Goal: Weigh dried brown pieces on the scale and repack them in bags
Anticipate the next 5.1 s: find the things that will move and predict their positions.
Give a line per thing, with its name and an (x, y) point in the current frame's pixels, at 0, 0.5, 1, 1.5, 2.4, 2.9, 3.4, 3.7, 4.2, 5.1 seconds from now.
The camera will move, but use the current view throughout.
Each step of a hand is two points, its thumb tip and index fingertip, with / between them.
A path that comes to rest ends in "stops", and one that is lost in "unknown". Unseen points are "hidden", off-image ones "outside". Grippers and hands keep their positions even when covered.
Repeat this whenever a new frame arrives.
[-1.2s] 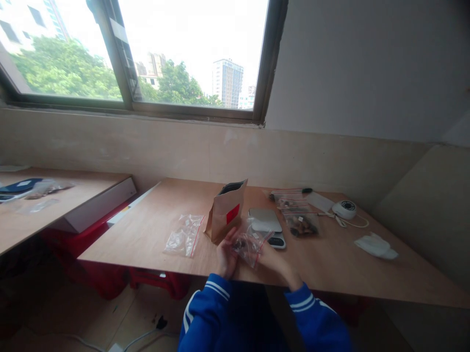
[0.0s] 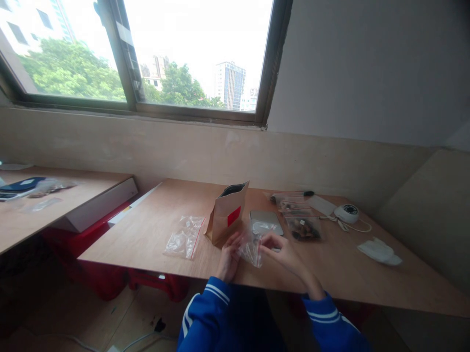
clear zip bag: (253, 244) (255, 246) (252, 246) (258, 248) (260, 267) (260, 258) (211, 241) (190, 233) stops
clear zip bag: (304, 229) (304, 229) (304, 229) (304, 229) (304, 229) (304, 229) (304, 225) (304, 228) (294, 241) (257, 260)
small dried brown piece: (260, 243) (248, 189) hidden hidden hidden hidden hidden hidden hidden hidden
left hand: (239, 246)/(239, 233) (238, 246)/(238, 233) (238, 247)/(237, 234) (242, 249)/(239, 236) (241, 230)/(238, 235) (253, 258)/(251, 255) unknown
right hand: (258, 247)/(262, 247) (249, 192)/(251, 190) (252, 197)/(250, 191) (266, 247)/(269, 242) (273, 263)/(268, 256) (281, 254)/(274, 248) (297, 234)/(298, 225) (308, 236)/(305, 232) (301, 254)/(299, 251) (276, 257)/(264, 255)

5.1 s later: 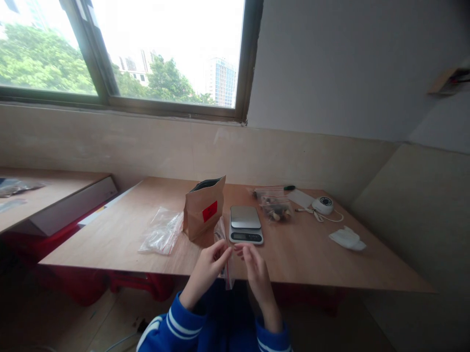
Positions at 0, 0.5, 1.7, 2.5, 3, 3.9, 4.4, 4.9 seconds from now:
clear zip bag: (223, 252) (231, 253) (238, 239) (229, 229) stops
dried tan slice: hidden hidden (237, 243) (225, 235) (225, 235) (231, 182) (208, 178) hidden
left hand: (234, 249)/(227, 259) (239, 258)/(241, 260) (220, 235)/(228, 240) (218, 225)/(226, 221) stops
right hand: (243, 249)/(234, 248) (236, 247)/(231, 250) (254, 223)/(252, 226) (225, 227)/(223, 219) (224, 226)/(227, 222) (234, 185)/(241, 181) (208, 183)/(203, 178) (210, 185)/(202, 184)

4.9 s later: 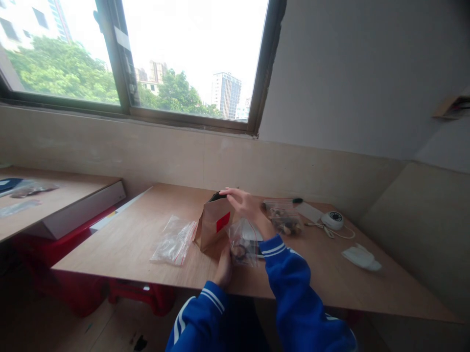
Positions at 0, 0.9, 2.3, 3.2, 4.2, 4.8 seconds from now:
dried brown piece: hidden hidden (242, 247) (232, 189) hidden hidden
left hand: (232, 238)/(239, 234) (237, 249)/(239, 237) stops
right hand: (230, 196)/(221, 195) (242, 252)/(239, 249) (240, 247)/(240, 240) (233, 194)/(230, 183) (241, 203)/(231, 199) (245, 246)/(244, 243)

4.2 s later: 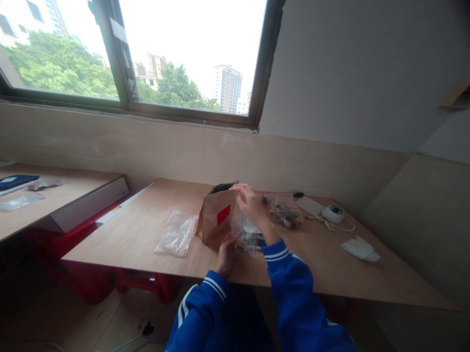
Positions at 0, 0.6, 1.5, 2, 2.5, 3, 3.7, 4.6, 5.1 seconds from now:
small dried brown piece: hidden hidden hidden hidden (251, 239) (266, 228) (223, 188) hidden hidden
left hand: (237, 238)/(240, 229) (237, 237)/(239, 226) (238, 236)/(237, 233) (237, 235)/(237, 235) (237, 236)/(235, 236) (234, 235)/(234, 235) (233, 235)/(233, 234) (241, 238)/(238, 236) (241, 225)/(244, 229)
right hand: (242, 196)/(231, 193) (245, 238)/(244, 236) (245, 241)/(243, 233) (245, 243)/(243, 233) (247, 239)/(247, 231) (266, 225)/(268, 219) (226, 189)/(221, 189) (252, 246)/(264, 239) (261, 258)/(263, 251)

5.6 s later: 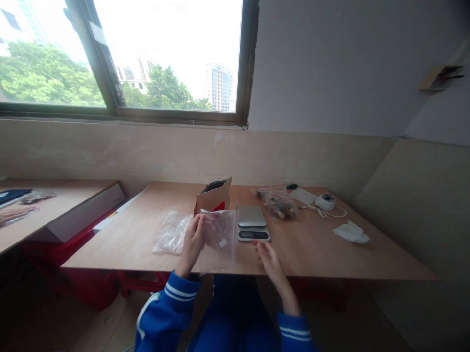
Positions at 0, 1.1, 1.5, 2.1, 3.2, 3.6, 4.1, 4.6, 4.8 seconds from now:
clear zip bag: (218, 238) (174, 233) stops
clear zip bag of dried pieces: (281, 207) (284, 212) (235, 242) (227, 253) (235, 252) (235, 251) (263, 247) (241, 223) (239, 225)
left hand: (206, 217)/(209, 223) (188, 223)/(191, 221) (229, 229)/(234, 243) (223, 240)/(219, 251) (238, 242)/(233, 253) (239, 245)/(240, 253) (247, 256)/(245, 272) (233, 223)/(242, 222) (230, 220)/(238, 220)
right hand: (259, 244)/(252, 242) (288, 225)/(289, 224) (245, 258)/(242, 260) (239, 260)/(234, 261) (239, 249)/(234, 250) (242, 248)/(238, 253) (283, 238)/(279, 240) (253, 221)/(251, 220) (249, 224)/(246, 217)

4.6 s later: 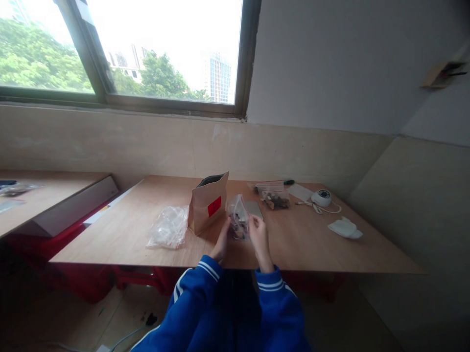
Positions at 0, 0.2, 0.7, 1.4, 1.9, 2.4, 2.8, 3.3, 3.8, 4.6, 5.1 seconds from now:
clear zip bag of dried pieces: (238, 219) (235, 221) (230, 223) (235, 221) (234, 224) (233, 225) (231, 222) (231, 223) (231, 225) (233, 223) (232, 228)
bunch of dark and tan dried pieces: hidden hidden hidden (235, 226) (237, 222) (237, 224) (238, 217) (239, 188) (213, 182) hidden hidden
right hand: (250, 217)/(248, 216) (245, 220)/(243, 213) (233, 225)/(224, 225) (230, 237)/(227, 216) (233, 231)/(231, 215) (231, 231)/(229, 220) (232, 221)/(235, 210) (239, 188)/(244, 180) (210, 182)/(207, 182) (234, 226)/(230, 215) (234, 229)/(226, 218)

